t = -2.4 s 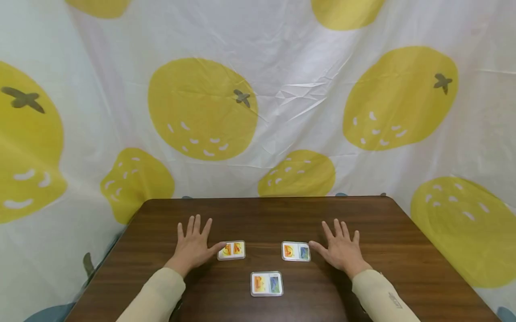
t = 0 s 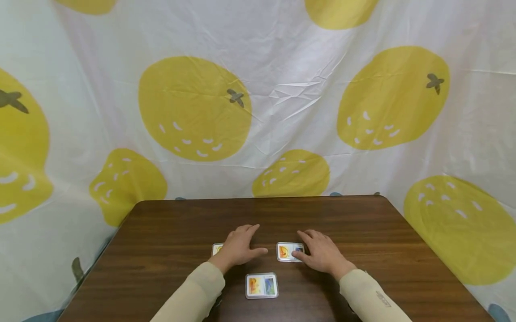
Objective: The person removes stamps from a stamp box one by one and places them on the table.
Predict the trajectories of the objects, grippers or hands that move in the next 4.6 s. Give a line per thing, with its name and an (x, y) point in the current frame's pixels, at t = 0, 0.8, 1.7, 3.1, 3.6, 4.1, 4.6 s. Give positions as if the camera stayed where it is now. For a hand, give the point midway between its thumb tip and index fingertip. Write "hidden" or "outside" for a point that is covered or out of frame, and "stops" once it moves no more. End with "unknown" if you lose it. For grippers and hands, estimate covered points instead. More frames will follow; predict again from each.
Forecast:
left hand: (265, 233) (280, 240) stops
right hand: (296, 237) (292, 243) (292, 245) (290, 245) stops

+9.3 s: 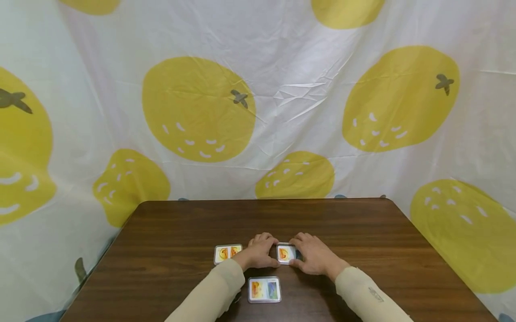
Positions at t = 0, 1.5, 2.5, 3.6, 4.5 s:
clear plastic stamp box lid: (290, 252) (337, 250) (343, 253) stops
right hand: (290, 247) (335, 243) (325, 235) (307, 237) (304, 244)

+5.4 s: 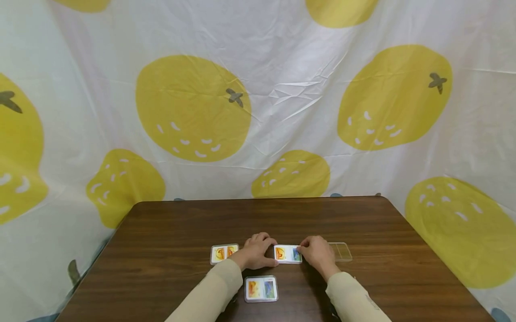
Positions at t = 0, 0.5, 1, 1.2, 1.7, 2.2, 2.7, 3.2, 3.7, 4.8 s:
blue-green stamp: (297, 255) (296, 254) (295, 252) (295, 252) (296, 251) (299, 252) (303, 261) (302, 270) (302, 274) (300, 274)
right hand: (301, 243) (300, 241) (299, 242) (299, 242) (299, 241) (303, 242) (306, 250) (305, 258) (306, 261) (303, 256)

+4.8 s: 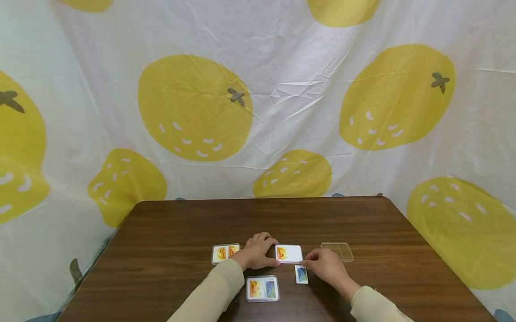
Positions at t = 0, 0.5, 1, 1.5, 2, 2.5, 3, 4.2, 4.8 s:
right hand: (304, 257) (301, 250) (297, 239) (294, 238) stops

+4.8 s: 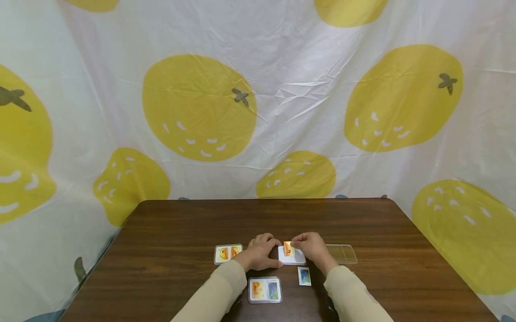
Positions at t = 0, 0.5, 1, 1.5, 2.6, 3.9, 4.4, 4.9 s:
orange-yellow stamp: (288, 249) (289, 246) (294, 247) (293, 253) (290, 271) (290, 276) stops
right hand: (294, 240) (295, 238) (299, 239) (298, 244) (295, 259) (294, 260) (294, 258) (295, 255)

